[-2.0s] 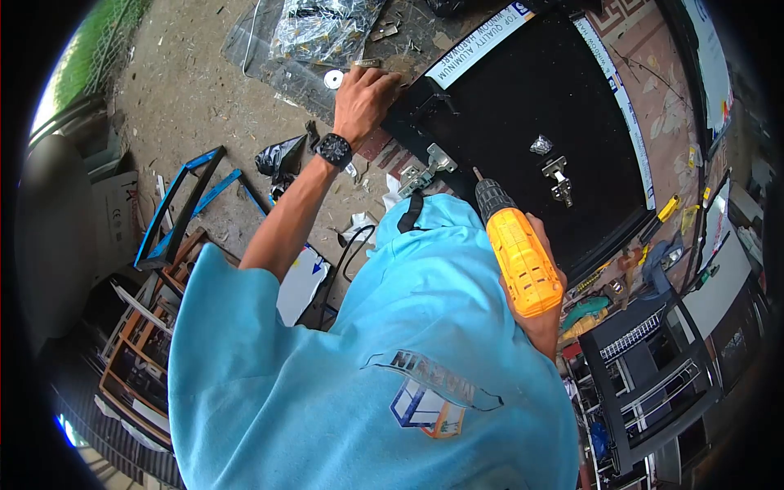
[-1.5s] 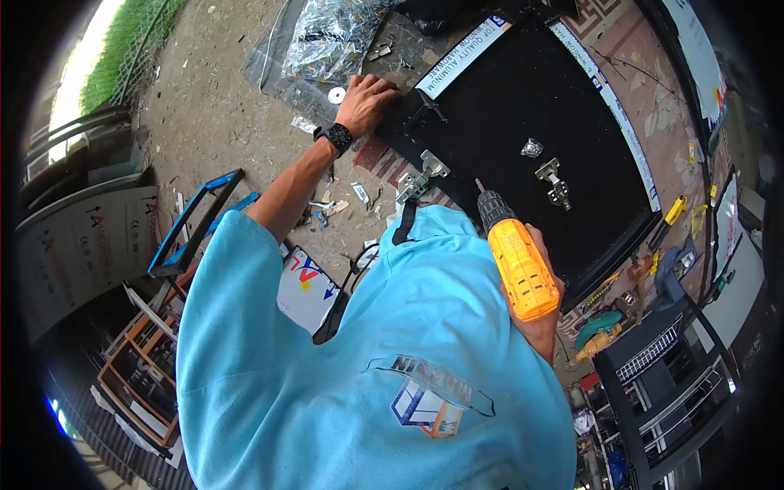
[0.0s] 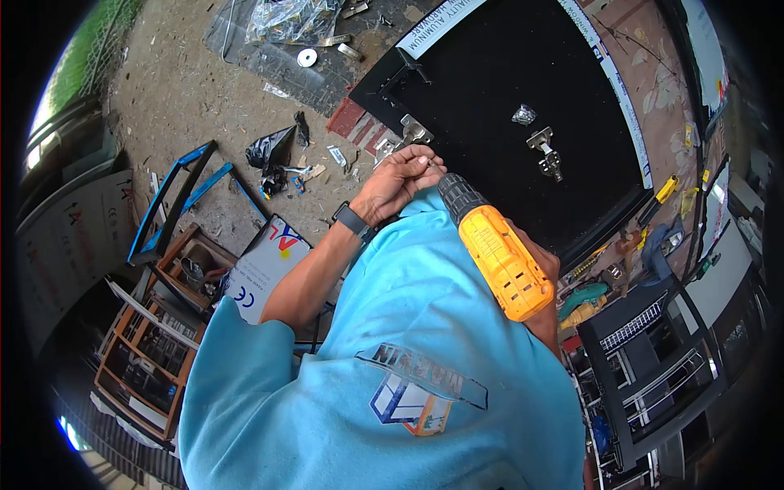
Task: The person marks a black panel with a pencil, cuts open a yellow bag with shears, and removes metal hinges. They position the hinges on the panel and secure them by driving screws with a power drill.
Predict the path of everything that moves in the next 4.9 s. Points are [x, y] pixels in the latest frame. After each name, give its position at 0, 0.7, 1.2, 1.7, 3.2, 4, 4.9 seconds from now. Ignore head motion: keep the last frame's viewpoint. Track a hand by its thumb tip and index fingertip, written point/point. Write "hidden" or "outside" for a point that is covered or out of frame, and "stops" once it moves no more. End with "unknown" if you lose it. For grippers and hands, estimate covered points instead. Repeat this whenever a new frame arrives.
yellow cordless drill: [497, 254] [480, 238] [470, 223] [470, 218] [466, 210] [454, 210] [446, 200]
small screw: [431, 163] [431, 140] [429, 134] [428, 131] [421, 129] [419, 127] [416, 118]
left hand: [422, 157]/[432, 152] [424, 151]/[436, 150] [424, 145]/[413, 130] [420, 147]/[418, 138] stops
right hand: [483, 263]/[501, 220] [475, 243]/[492, 191] [464, 240]/[484, 180] [464, 234]/[483, 175] [459, 226]/[475, 170] [450, 231]/[471, 168] [466, 204]/[465, 155]

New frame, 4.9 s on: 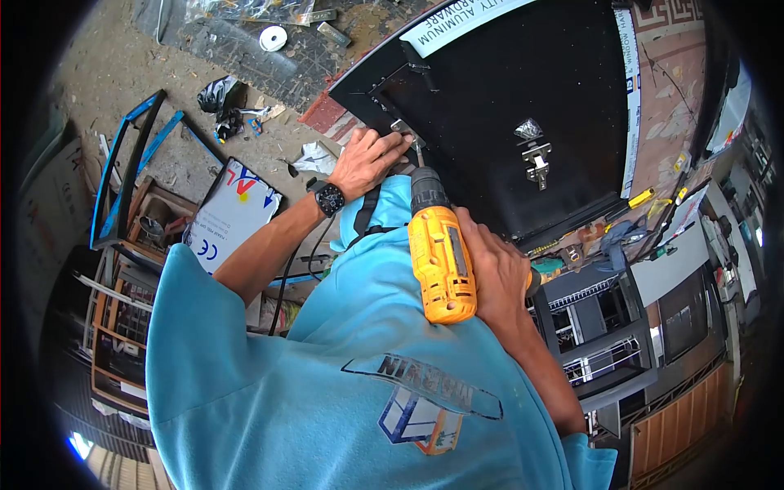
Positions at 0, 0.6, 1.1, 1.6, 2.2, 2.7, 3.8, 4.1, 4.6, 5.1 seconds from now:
yellow cordless drill: [440, 255] [436, 261] [438, 261] [437, 262] [440, 262] [436, 255] [490, 310] [532, 268] [548, 296] [469, 311]
left hand: [395, 163]/[411, 140] [391, 162]/[411, 138] [393, 162]/[412, 139] [392, 162]/[411, 139] [391, 161]/[411, 139] [395, 164]/[412, 137] [400, 158]/[413, 140] [393, 162]/[382, 144] [397, 154]/[377, 140] [401, 158]/[389, 123]
right hand: [459, 259]/[467, 207] [456, 254]/[462, 205] [454, 257]/[463, 206] [453, 254]/[461, 204] [455, 252]/[462, 199] [459, 251]/[459, 201] [489, 309]/[518, 269] [514, 267]/[549, 259] [529, 286]/[544, 275] [472, 257]/[469, 231]

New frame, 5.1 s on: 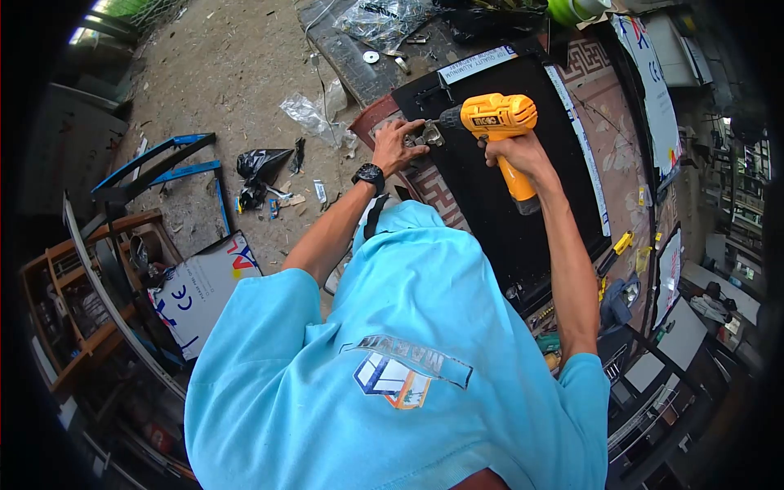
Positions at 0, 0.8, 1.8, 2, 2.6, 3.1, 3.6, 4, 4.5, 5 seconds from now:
yellow cordless drill: [499, 122] [490, 111] [461, 103] [474, 107] [559, 304] [577, 312] stops
metal cabinet hinge: [525, 184] [525, 184] [525, 184] [525, 184] [525, 184] [525, 184] [525, 184] [527, 178] [488, 307] [504, 294]
left hand: [427, 150]/[423, 121] [429, 149]/[426, 123] [428, 148]/[418, 135] [429, 148]/[419, 135] [427, 146]/[419, 135] [404, 186]/[397, 165] [392, 273]/[382, 269] [422, 169]/[417, 164] [506, 242]/[503, 236] [503, 302]/[484, 298]
right hand: [491, 151]/[485, 137] [485, 139]/[480, 129] [485, 119]/[477, 105] [492, 114]/[480, 104] [539, 309]/[569, 296] [574, 323]/[593, 303] [570, 280]/[585, 267] [525, 195]/[532, 192] [486, 307]/[490, 312] [494, 302]/[497, 305]

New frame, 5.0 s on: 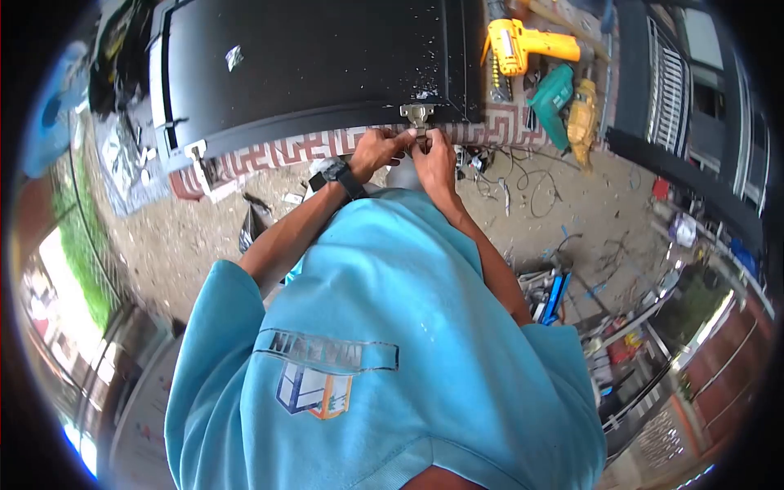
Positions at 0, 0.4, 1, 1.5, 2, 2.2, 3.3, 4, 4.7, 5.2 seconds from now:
yellow cordless drill: [516, 45] [516, 45] [516, 45] [516, 45] [516, 45] [516, 45] [511, 46] [548, 89] [452, 250] [430, 268]
left hand: [414, 136]/[404, 149] [417, 128]/[412, 142] [416, 129]/[395, 142] [414, 129]/[397, 135] [414, 128]/[411, 127] [414, 132]/[413, 131] [399, 141]/[385, 134] [155, 157]/[158, 157] [155, 120]/[151, 121] [264, 114]/[277, 120]
right hand: [414, 141]/[425, 138] [415, 139]/[423, 135] [424, 105]/[427, 97] [426, 101]/[426, 98] [426, 99]/[426, 95] [428, 101]/[427, 98] [514, 62]/[507, 15] [516, 101]/[523, 79] [407, 251]/[443, 204] [397, 272]/[402, 254]

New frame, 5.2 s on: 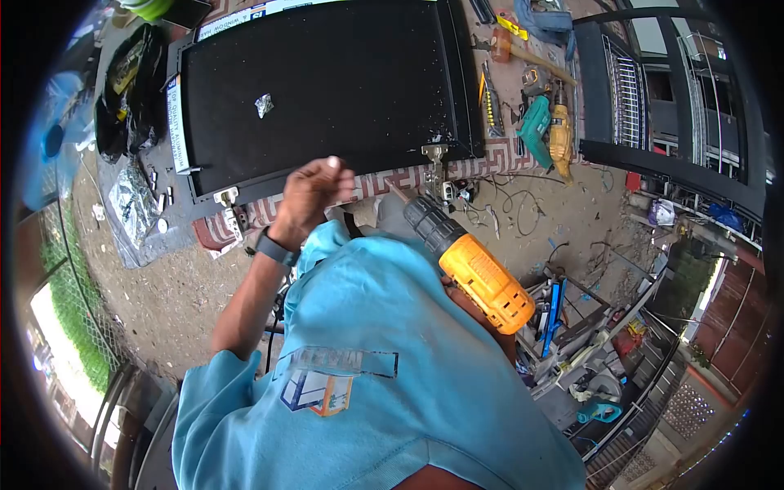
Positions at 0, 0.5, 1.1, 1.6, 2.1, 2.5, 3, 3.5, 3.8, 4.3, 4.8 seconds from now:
yellow cordless drill: [478, 276] [535, 233] [550, 196] [550, 173] [545, 172] [541, 171] [541, 170] [536, 165] [534, 164] [505, 157] [495, 153]
small screw: hidden [439, 184] [461, 147] [469, 136] [465, 138] [460, 143] [460, 140] [454, 140] [451, 144] hidden hidden
left hand: [327, 157]/[337, 163] [427, 179]/[439, 182] [453, 166]/[446, 164] [443, 163]/[426, 160] stops
right hand: [448, 286]/[451, 269] [520, 239]/[515, 207] [533, 207]/[530, 192] [539, 195]/[537, 189] [536, 195]/[536, 187] [536, 193]/[532, 184] [534, 194]/[533, 182] [532, 191]/[527, 175] [529, 188]/[522, 170] [508, 174]/[501, 169] [501, 173]/[491, 161]

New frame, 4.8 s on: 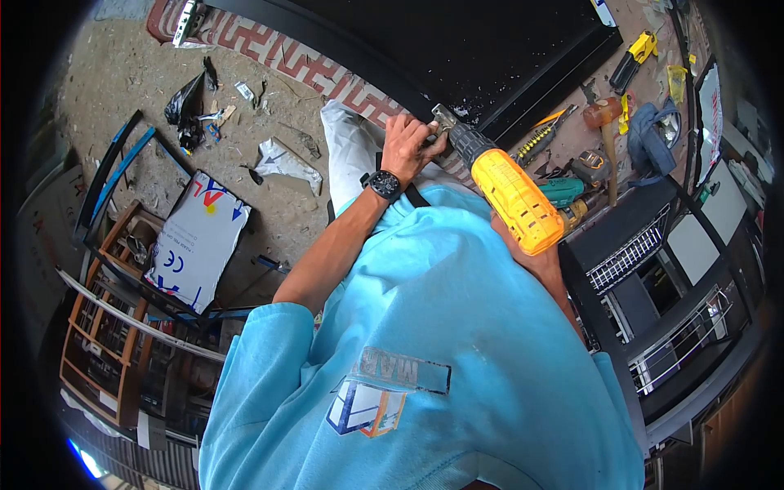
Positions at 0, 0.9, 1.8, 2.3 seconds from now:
yellow cordless drill: [511, 195] [512, 191] [481, 193] [485, 187]
right hand: [493, 217]/[497, 195] [494, 217]/[499, 190] [489, 194]/[490, 145] [494, 184]/[492, 135]

